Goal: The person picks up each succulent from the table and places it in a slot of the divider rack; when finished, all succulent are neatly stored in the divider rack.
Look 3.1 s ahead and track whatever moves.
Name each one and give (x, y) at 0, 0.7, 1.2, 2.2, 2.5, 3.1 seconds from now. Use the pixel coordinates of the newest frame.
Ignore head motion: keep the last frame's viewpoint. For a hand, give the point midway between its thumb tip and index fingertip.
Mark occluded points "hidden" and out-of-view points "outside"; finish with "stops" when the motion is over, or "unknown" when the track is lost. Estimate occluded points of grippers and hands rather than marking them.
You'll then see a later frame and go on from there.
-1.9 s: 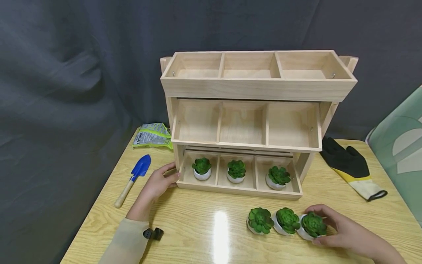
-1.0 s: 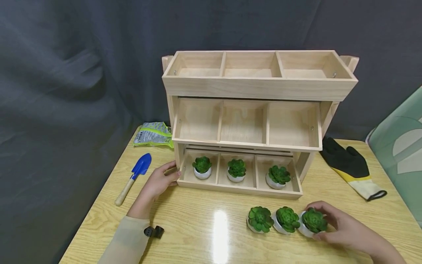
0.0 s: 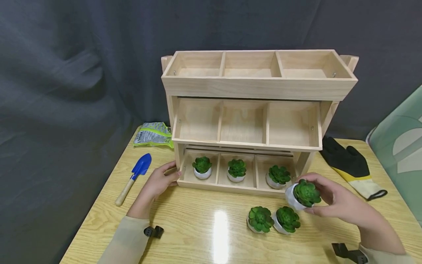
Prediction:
green succulent in white pot: (303, 194) (283, 167) (269, 156) (212, 123) (201, 120) (190, 121)
right hand: (307, 195) (288, 168) (272, 159) (218, 126) (206, 122) (196, 123)

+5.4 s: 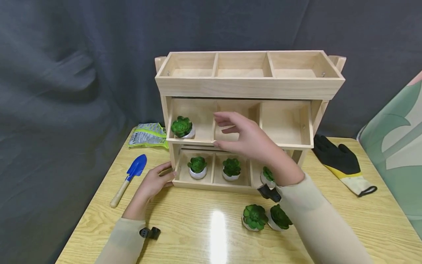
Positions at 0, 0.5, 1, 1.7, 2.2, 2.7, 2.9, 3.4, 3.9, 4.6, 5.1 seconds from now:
green succulent in white pot: (280, 218) (280, 218) (280, 218) (280, 218) (280, 218) (280, 218) (281, 217) (281, 217) (284, 213) (285, 201) (279, 181)
right hand: (219, 129) (249, 145) (279, 178) (296, 209) (288, 214) (283, 218) (282, 218) (283, 218) (286, 214) (287, 201) (282, 182)

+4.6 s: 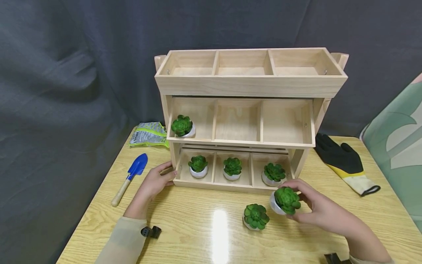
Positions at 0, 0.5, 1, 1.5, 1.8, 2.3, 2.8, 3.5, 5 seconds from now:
green succulent in white pot: (286, 201) (280, 180) (268, 156) (253, 128) (244, 121) (235, 116) (228, 119) (226, 125) (226, 129)
right hand: (288, 201) (283, 181) (272, 159) (257, 130) (249, 123) (240, 119) (233, 121) (232, 125) (268, 147)

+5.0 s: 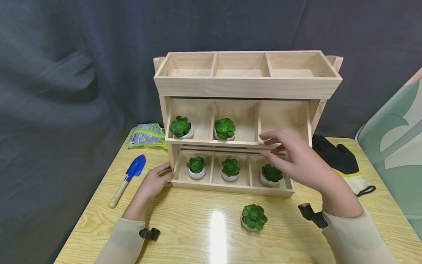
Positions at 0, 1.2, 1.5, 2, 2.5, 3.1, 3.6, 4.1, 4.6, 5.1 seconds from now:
broad-leaved succulent in white pot: (254, 218) (254, 218) (254, 218) (254, 218) (253, 217) (254, 216) (258, 213) (261, 209) (267, 202) (278, 184)
right hand: (265, 148) (267, 207) (266, 214) (259, 218) (257, 220) (256, 219) (260, 216) (263, 211) (268, 202) (280, 185)

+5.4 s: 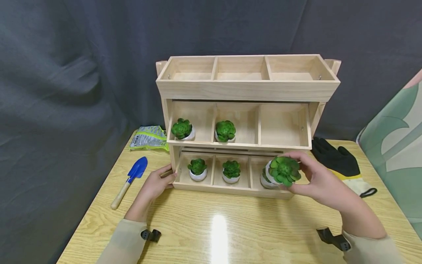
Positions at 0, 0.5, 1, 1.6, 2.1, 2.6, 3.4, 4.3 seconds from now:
broad-leaved succulent in white pot: (284, 171) (288, 147) (289, 132) (282, 125) (277, 124) (275, 128) (274, 131) (274, 133)
right hand: (287, 174) (293, 150) (296, 135) (286, 126) (280, 127) (278, 130) (281, 130) (304, 140)

